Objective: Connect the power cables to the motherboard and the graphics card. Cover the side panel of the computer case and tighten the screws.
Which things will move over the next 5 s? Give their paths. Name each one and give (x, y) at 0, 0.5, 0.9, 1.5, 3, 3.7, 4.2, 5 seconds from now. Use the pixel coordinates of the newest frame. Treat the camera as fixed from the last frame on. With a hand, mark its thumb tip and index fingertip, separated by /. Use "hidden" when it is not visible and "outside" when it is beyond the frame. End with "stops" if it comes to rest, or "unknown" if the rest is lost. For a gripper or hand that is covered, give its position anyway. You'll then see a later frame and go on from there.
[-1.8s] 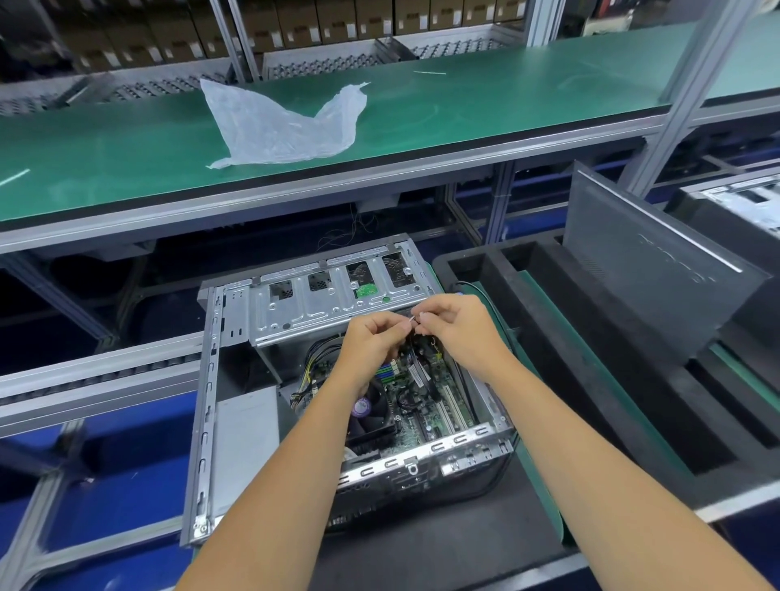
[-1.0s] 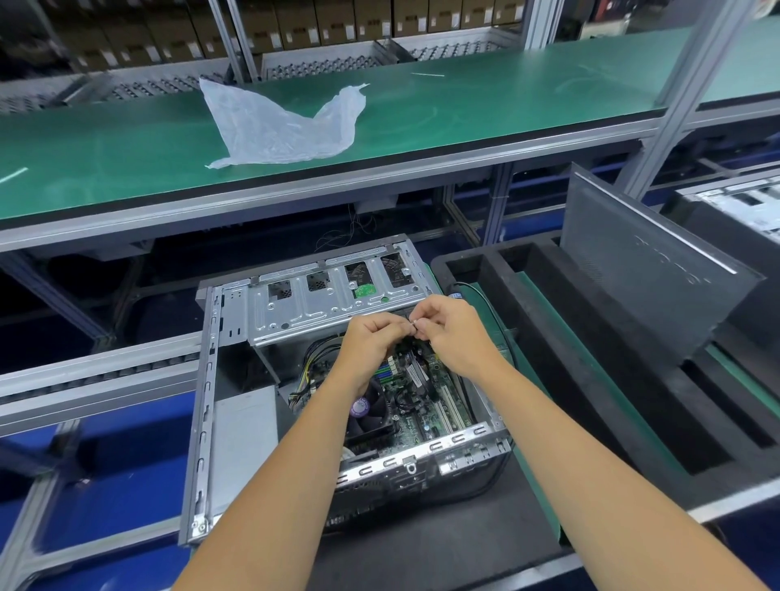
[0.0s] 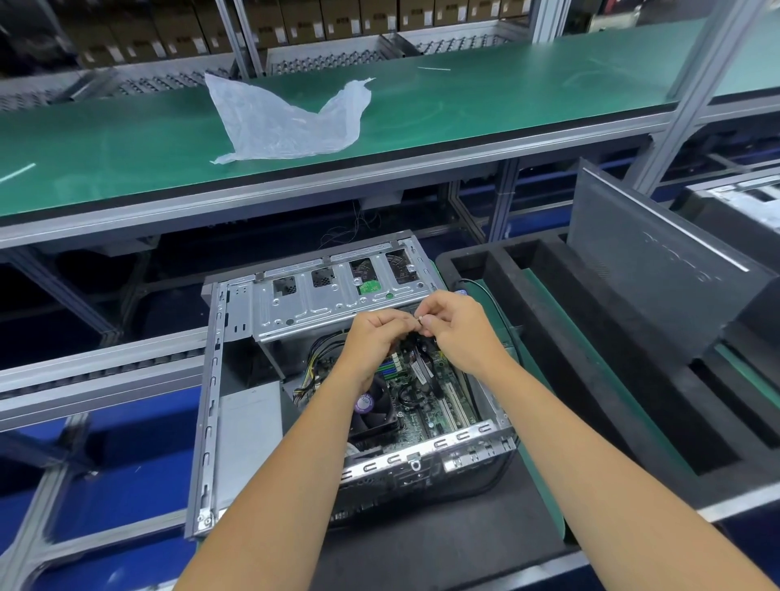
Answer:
cable bundle with white tie: (418, 323) (414, 324) (420, 323) (422, 321) (417, 336) (408, 334) (380, 320) hidden
left hand: (414, 324)/(423, 325) (416, 326)/(423, 328) (418, 325)/(415, 321) (422, 327)/(424, 328) (412, 340)/(412, 335) (391, 335)/(400, 331) (359, 292)/(370, 306) (288, 138)/(296, 147)
right hand: (427, 317)/(419, 319) (422, 322)/(414, 322) (428, 315)/(417, 307) (431, 313)/(429, 300) (426, 312)/(425, 324) (427, 318)/(420, 324) (402, 302)/(392, 311) (311, 152)/(302, 157)

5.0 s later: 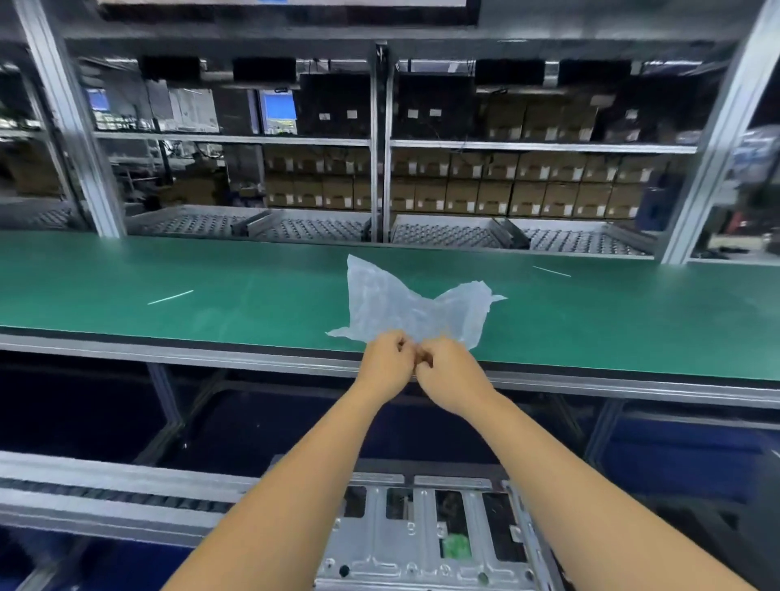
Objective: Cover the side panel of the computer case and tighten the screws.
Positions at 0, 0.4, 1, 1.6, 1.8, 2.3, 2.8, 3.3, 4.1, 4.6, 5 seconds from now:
translucent plastic bag: (414, 314) (413, 315) (417, 333) (420, 492) (415, 559) outside outside outside outside outside outside
left hand: (408, 344)/(415, 356) (386, 357)/(399, 321) (383, 347)/(390, 354) (395, 544)/(421, 495) outside/(426, 582) outside outside outside outside outside outside
right hand: (429, 367)/(420, 376) (422, 356)/(420, 361) (442, 371)/(431, 345) (465, 546)/(459, 534) outside outside outside outside outside outside outside

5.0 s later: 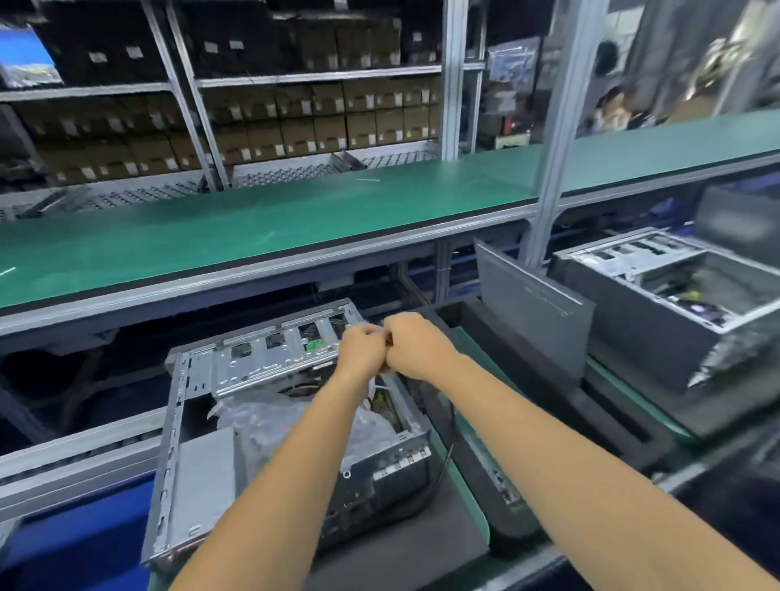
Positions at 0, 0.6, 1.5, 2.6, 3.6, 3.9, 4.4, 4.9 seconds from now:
gray metal side panel: (531, 311) (501, 315) (501, 286) (287, 310) (245, 311) (281, 266) (349, 219) (342, 235)
left hand: (381, 340)/(391, 347) (548, 273)/(554, 279) (547, 230)/(551, 234) (140, 380)/(121, 403) (108, 335)/(106, 364) (147, 289)/(151, 310) (253, 261)/(244, 270) (350, 296)/(340, 286)
right hand: (394, 349)/(394, 349) (558, 274)/(554, 267) (553, 228)/(549, 227) (334, 312)/(342, 315) (167, 331)/(212, 312) (109, 266)/(180, 298) (261, 214)/(268, 244) (343, 242)/(357, 249)

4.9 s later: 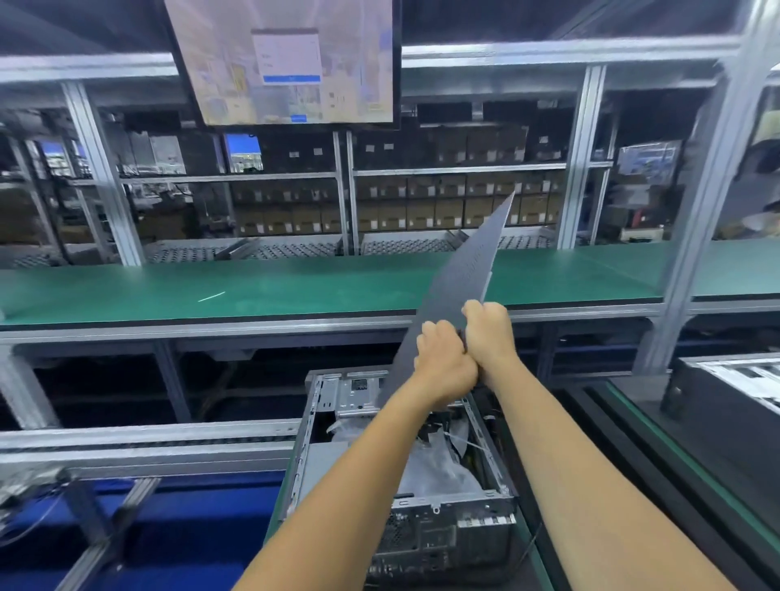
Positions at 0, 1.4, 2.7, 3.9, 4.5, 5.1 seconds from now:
gray metal side panel: (448, 305) (402, 436) stops
left hand: (464, 353)/(457, 344) (312, 440)/(308, 446) (331, 418)/(325, 418) (331, 439)/(316, 427) (318, 457)/(304, 476) (314, 457)/(310, 486)
right hand: (464, 312)/(475, 319) (468, 427)/(481, 424) (446, 422)/(468, 398) (458, 437)/(475, 422) (459, 456)/(484, 449) (465, 461)/(487, 465)

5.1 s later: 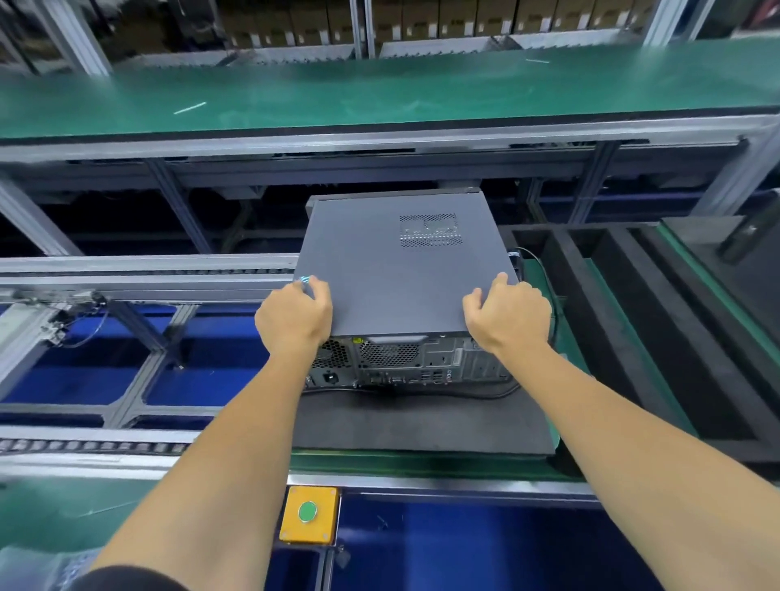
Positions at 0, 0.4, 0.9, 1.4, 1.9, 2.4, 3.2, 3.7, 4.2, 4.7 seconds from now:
left hand: (308, 277)/(308, 306) (331, 317)/(296, 286) (295, 332)/(291, 296) (286, 337)/(284, 311) (293, 317)/(298, 305) (293, 325)/(291, 301) (284, 326)/(289, 306) (293, 344)/(287, 317) (307, 339)/(292, 313) (296, 342)/(288, 312)
right hand: (480, 289)/(504, 295) (458, 307)/(504, 272) (495, 330)/(509, 282) (503, 341)/(524, 283) (500, 322)/(522, 287) (499, 334)/(515, 300) (500, 322)/(504, 305) (482, 324)/(495, 271) (403, 344)/(410, 330) (412, 339)/(398, 345)

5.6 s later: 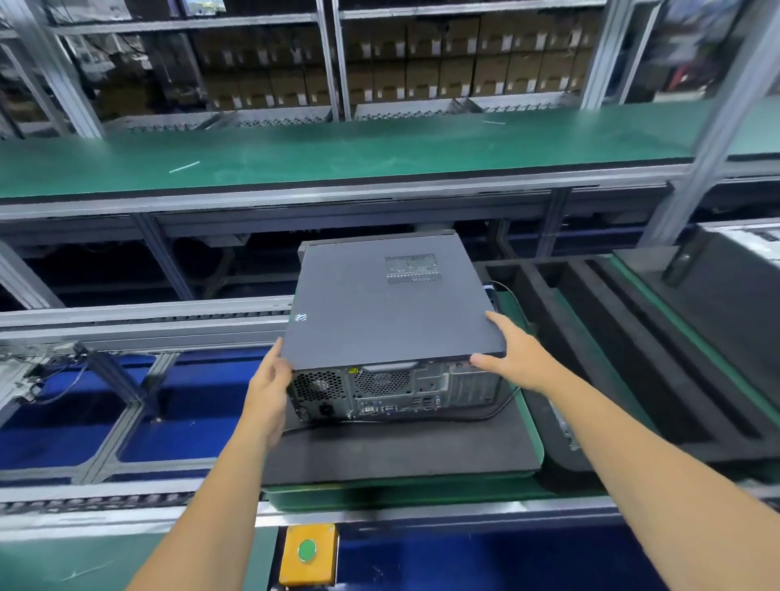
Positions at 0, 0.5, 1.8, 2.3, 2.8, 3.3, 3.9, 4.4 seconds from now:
left hand: (285, 359)/(284, 338) (281, 354)/(287, 339) (300, 308)/(296, 347) (406, 387)/(405, 325) (381, 362)/(404, 320) (400, 366)/(410, 324) (371, 369)/(396, 324) (376, 379)/(394, 335)
right hand: (470, 359)/(485, 313) (484, 355)/(490, 312) (492, 350)/(490, 342) (454, 364)/(457, 305) (446, 361)/(443, 316) (446, 356)/(443, 315) (495, 337)/(512, 344) (492, 348)/(502, 350)

